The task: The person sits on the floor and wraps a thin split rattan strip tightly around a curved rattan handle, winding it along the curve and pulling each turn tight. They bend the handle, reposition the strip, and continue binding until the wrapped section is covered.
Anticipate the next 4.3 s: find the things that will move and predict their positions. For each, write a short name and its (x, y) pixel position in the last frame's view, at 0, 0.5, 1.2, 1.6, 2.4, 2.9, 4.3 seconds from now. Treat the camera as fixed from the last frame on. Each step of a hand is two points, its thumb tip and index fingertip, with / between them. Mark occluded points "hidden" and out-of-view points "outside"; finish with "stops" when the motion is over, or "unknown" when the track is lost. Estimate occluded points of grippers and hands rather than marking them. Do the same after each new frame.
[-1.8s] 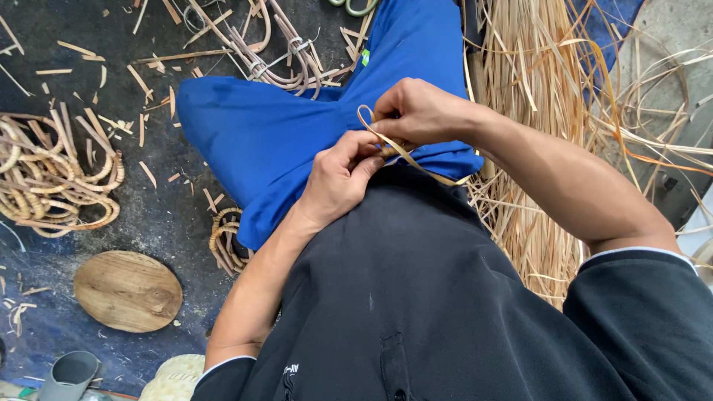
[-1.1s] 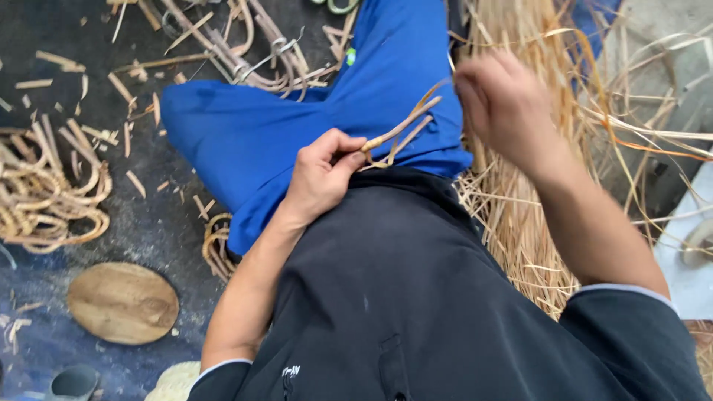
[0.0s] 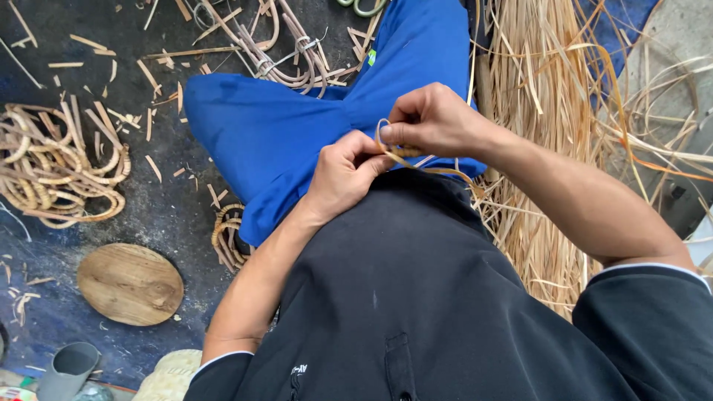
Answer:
curved rattan handle: (401, 153) (398, 144) (390, 144) (360, 143) (308, 126) (367, 140) (371, 161)
thin split rattan strip: (407, 164) (429, 159) (436, 161) (441, 115) (382, 144) (413, 180) (390, 148)
left hand: (389, 157)/(385, 153) (379, 151)/(381, 144) (379, 151)/(378, 149) (351, 161)/(341, 160) (306, 145)/(298, 149) (360, 150)/(356, 148) (354, 164)/(354, 153)
right hand: (383, 131)/(391, 135) (406, 114)/(417, 98) (498, 149)/(499, 136) (364, 164)/(362, 156) (413, 150)/(418, 133) (421, 170)/(411, 144) (343, 145)/(357, 153)

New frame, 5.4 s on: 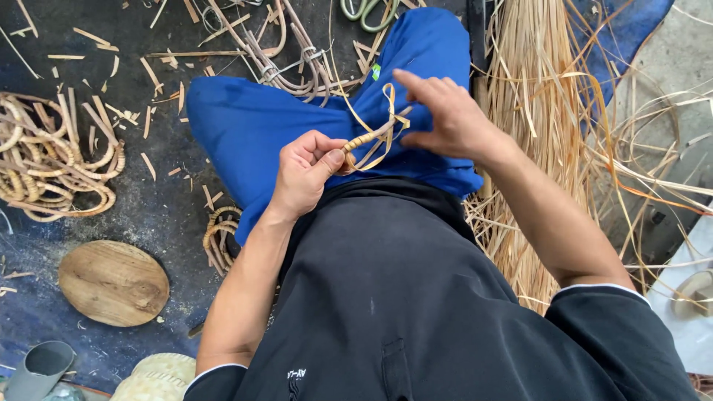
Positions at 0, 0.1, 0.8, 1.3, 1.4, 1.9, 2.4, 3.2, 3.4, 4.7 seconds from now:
curved rattan handle: (356, 143) (358, 141) (355, 142) (357, 163) (362, 157) (359, 140) (356, 128) (348, 138) (345, 137) (351, 125)
thin split rattan strip: (390, 123) (390, 121) (407, 166) (408, 185) (400, 176) (361, 142) (341, 144) (427, 114) (338, 89) (328, 131)
left hand: (341, 149)/(344, 146) (340, 148)/(344, 145) (338, 149)/(342, 145) (358, 161)/(357, 160) (359, 166)/(359, 162) (344, 148)/(344, 139) (333, 140)/(334, 135) (334, 150)/(335, 143) (336, 145)/(337, 139) (334, 131)/(335, 120)
right hand: (409, 141)/(402, 74) (402, 150)/(394, 76) (512, 114)/(528, 80) (360, 158)/(354, 149) (351, 144)/(353, 134) (384, 74)/(385, 75) (358, 193)/(345, 123) (455, 103)/(450, 80) (361, 160)/(346, 149) (362, 142)/(365, 135)

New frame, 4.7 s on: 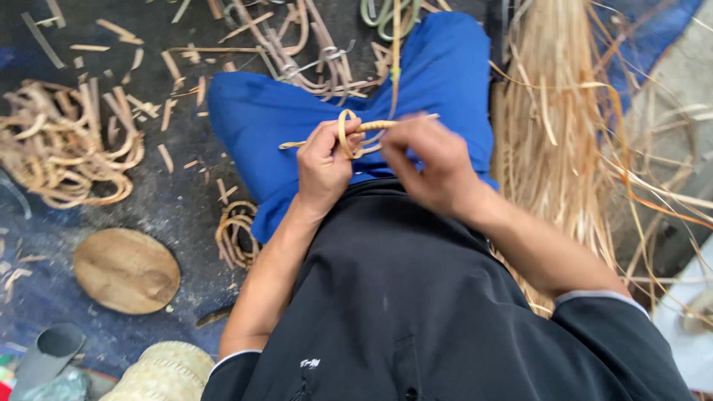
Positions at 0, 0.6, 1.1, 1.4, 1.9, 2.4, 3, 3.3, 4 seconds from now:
curved rattan handle: (370, 127) (376, 134) (363, 136) (373, 137) (391, 137) (407, 190) (356, 151) (244, 124) (284, 127)
thin split rattan strip: (348, 131) (414, 117) (456, 121) (461, 105) (433, 117) (431, 141) (418, 144) (386, 110) (355, 165)
left hand: (353, 132)/(355, 121) (361, 137)/(357, 127) (344, 144)/(345, 140) (357, 149)/(356, 144) (377, 151)/(377, 145) (396, 200)/(405, 193) (354, 169)/(352, 170) (260, 150)/(256, 139) (295, 174)/(285, 170)
right hand: (382, 145)/(385, 137) (445, 136)/(438, 136) (459, 111)/(470, 112) (479, 119)/(474, 103) (395, 162)/(395, 144) (403, 213)/(403, 210) (397, 188)/(402, 175) (477, 74)/(495, 81) (376, 90)/(377, 17)

